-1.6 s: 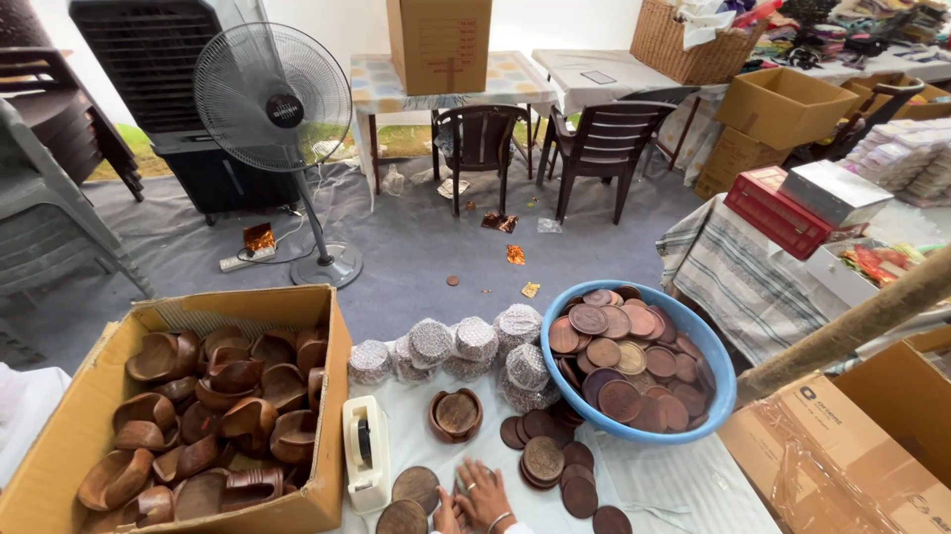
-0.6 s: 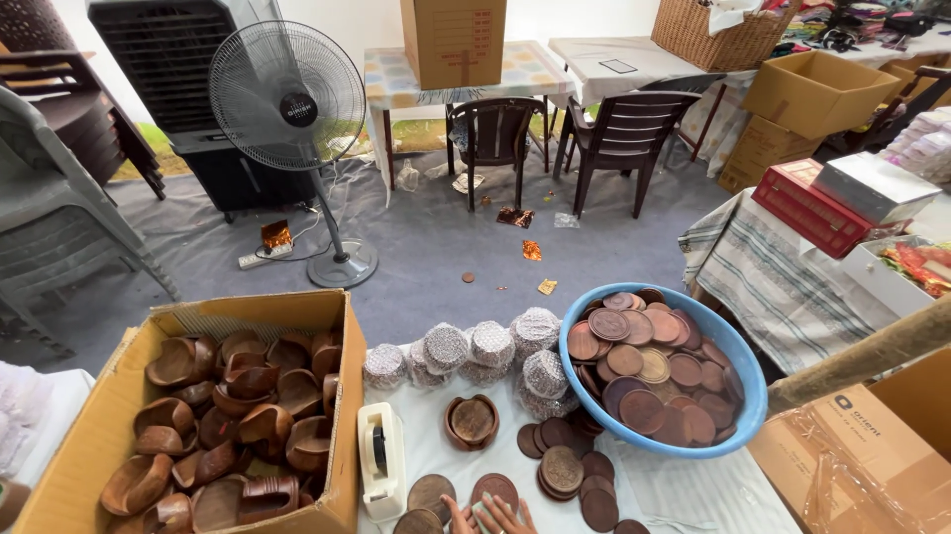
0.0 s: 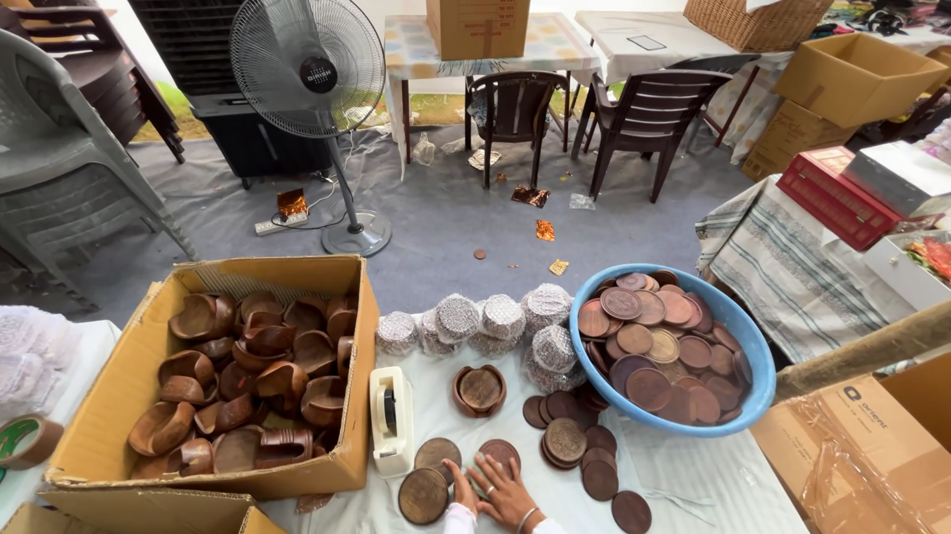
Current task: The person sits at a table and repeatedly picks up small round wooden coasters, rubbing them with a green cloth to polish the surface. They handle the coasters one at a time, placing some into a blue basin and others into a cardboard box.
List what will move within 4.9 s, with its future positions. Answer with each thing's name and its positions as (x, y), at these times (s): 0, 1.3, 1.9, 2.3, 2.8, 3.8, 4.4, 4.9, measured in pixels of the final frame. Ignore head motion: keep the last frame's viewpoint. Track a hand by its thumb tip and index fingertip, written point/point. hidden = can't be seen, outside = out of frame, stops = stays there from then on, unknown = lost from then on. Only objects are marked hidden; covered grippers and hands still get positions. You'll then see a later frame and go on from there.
light green cloth: hidden (476, 492) (473, 472) (507, 464) (504, 466) (500, 478) (515, 484) (515, 465)
left hand: (441, 447)/(486, 452) (440, 454)/(477, 455) (455, 455)/(481, 455) (504, 472)/(493, 455) (503, 476)/(498, 451) (492, 473)/(494, 459) (501, 479)/(495, 462) (503, 469)/(504, 458)
right hand: (472, 502)/(469, 463) (473, 511)/(466, 472) (473, 481)/(463, 459) (508, 466)/(506, 440) (511, 465)/(494, 437) (502, 467)/(491, 450) (520, 453)/(522, 444) (515, 463)/(508, 448)

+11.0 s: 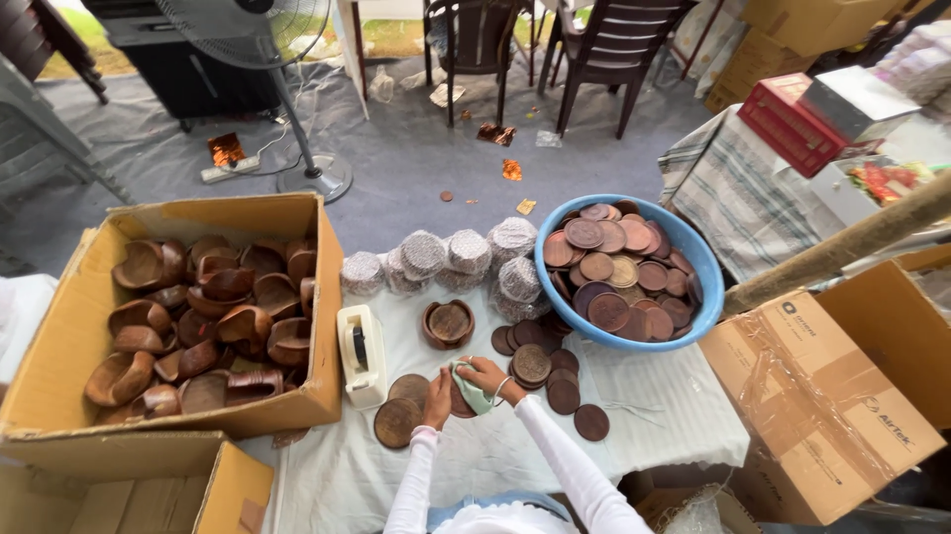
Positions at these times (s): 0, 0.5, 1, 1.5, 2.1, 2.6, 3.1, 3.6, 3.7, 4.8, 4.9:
reddish-brown round wooden coaster: (461, 398) (462, 383) (464, 394) (466, 405) (459, 374) (460, 371) (461, 368) (449, 363) (444, 359) (451, 377) (454, 377)
light green cloth: (474, 389) (478, 395) (460, 430) (456, 384) (469, 376) (460, 385) (472, 376) (462, 384) (459, 401) (464, 372) (468, 373)
left hand: (446, 366)/(460, 369) (442, 369)/(459, 369) (464, 374)/(464, 367) (469, 368)/(463, 378) (474, 368)/(464, 371) (465, 375)/(461, 376) (464, 366)/(459, 361) (436, 358)/(448, 358) stops
right hand: (458, 368)/(455, 361) (484, 373)/(490, 354) (446, 397)/(447, 365) (451, 359)/(454, 355) (467, 371)/(479, 344) (462, 366)/(469, 349) (473, 367)/(476, 343) (466, 369)/(459, 344) (460, 372)/(451, 347) (467, 365)/(459, 341) (466, 369)/(453, 348)

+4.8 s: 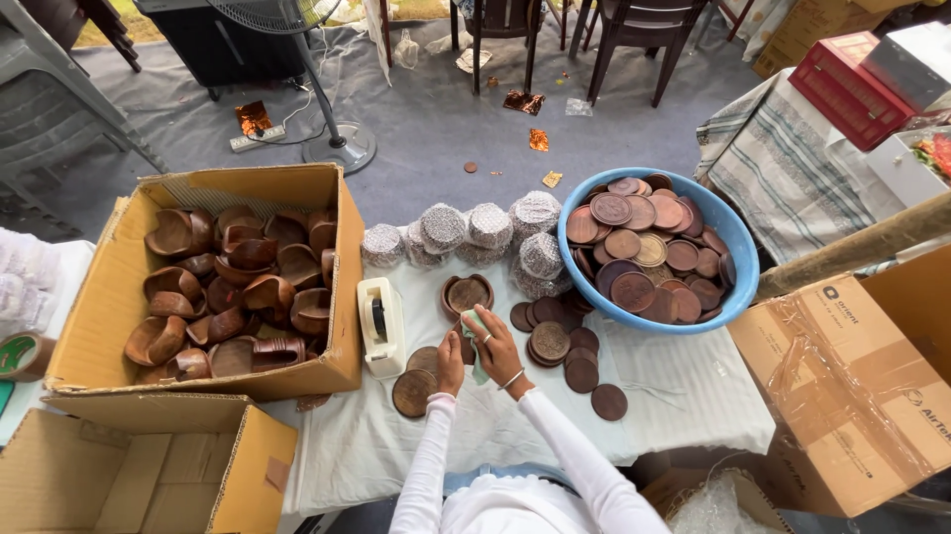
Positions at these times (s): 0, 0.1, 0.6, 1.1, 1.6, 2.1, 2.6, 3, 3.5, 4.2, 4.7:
light green cloth: (475, 340) (480, 340) (486, 353) (482, 349) (486, 352) (483, 348) (464, 324) (484, 354) (491, 353) (467, 364) (465, 357)
left hand: (451, 330)/(462, 320) (455, 329)/(465, 322) (461, 331)/(465, 329) (460, 331)/(464, 325) (470, 332)/(471, 322) (463, 328)/(467, 329) (463, 331)/(472, 327) (457, 334)/(453, 325) (466, 334)/(470, 316) (457, 335)/(485, 326) (438, 341)/(461, 327)
right hand: (479, 332)/(471, 309) (478, 337)/(465, 315) (491, 341)/(495, 318) (484, 339)/(490, 316) (481, 344)/(479, 322) (481, 342)/(479, 318) (465, 336)/(466, 308) (491, 328)/(490, 310) (498, 332)/(481, 322) (461, 341)/(457, 329) (462, 355)/(458, 332)

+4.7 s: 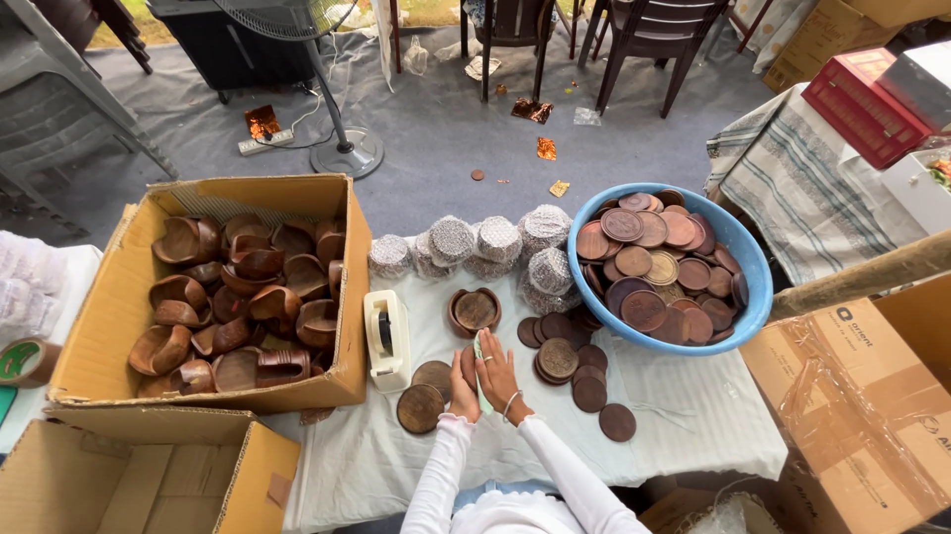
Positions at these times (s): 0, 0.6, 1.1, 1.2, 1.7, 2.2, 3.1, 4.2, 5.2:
reddish-brown round wooden coaster: (470, 366) (463, 365) (457, 363) (456, 363) hidden hidden hidden (481, 349) (473, 369)
light green cloth: (478, 368) (472, 392) (461, 385) (468, 373) (468, 381) hidden hidden (494, 351) (482, 360)
left hand: (452, 351)/(474, 337) (448, 352)/(471, 335) (441, 353)/(467, 342) (434, 349)/(461, 336) (444, 338)/(468, 332) (507, 365)/(502, 346) (561, 414)/(564, 391) (482, 347)/(490, 342) (447, 354)/(476, 342)
right hand: (475, 366)/(471, 342) (460, 376)/(450, 346) (456, 370)/(444, 346) (462, 357)/(456, 332) (458, 353)/(453, 328) (480, 356)/(467, 337) (496, 321)/(495, 316) (480, 341)/(492, 324) (478, 354)/(478, 326)

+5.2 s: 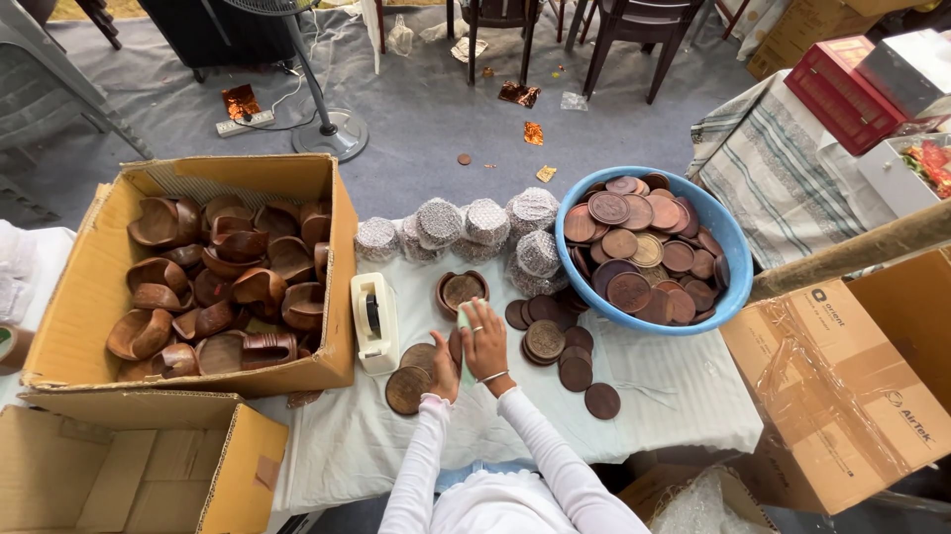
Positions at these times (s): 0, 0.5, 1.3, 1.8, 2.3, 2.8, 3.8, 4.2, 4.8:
reddish-brown round wooden coaster: (456, 347) (458, 340) (460, 329) (456, 345) (453, 336) (446, 348) (458, 326) (439, 330) (454, 298)
light green cloth: (465, 337) (467, 367) (471, 351) (474, 346) (470, 348) (467, 354) (478, 339) (470, 379) (489, 401)
left hand: (430, 332)/(460, 320) (465, 335)/(465, 351) (434, 325)/(459, 319) (440, 325)/(457, 326) (434, 323)/(438, 319) (425, 333)/(443, 330) (448, 330)/(454, 323) (439, 330)/(432, 312) (461, 312)/(468, 291)
right hand: (461, 331)/(461, 304) (450, 341)/(453, 332) (474, 327)/(492, 304) (459, 325)/(451, 321) (475, 322)/(484, 303) (460, 336)/(461, 325) (464, 341)/(492, 314) (462, 383)/(463, 354) (483, 388)/(483, 375)

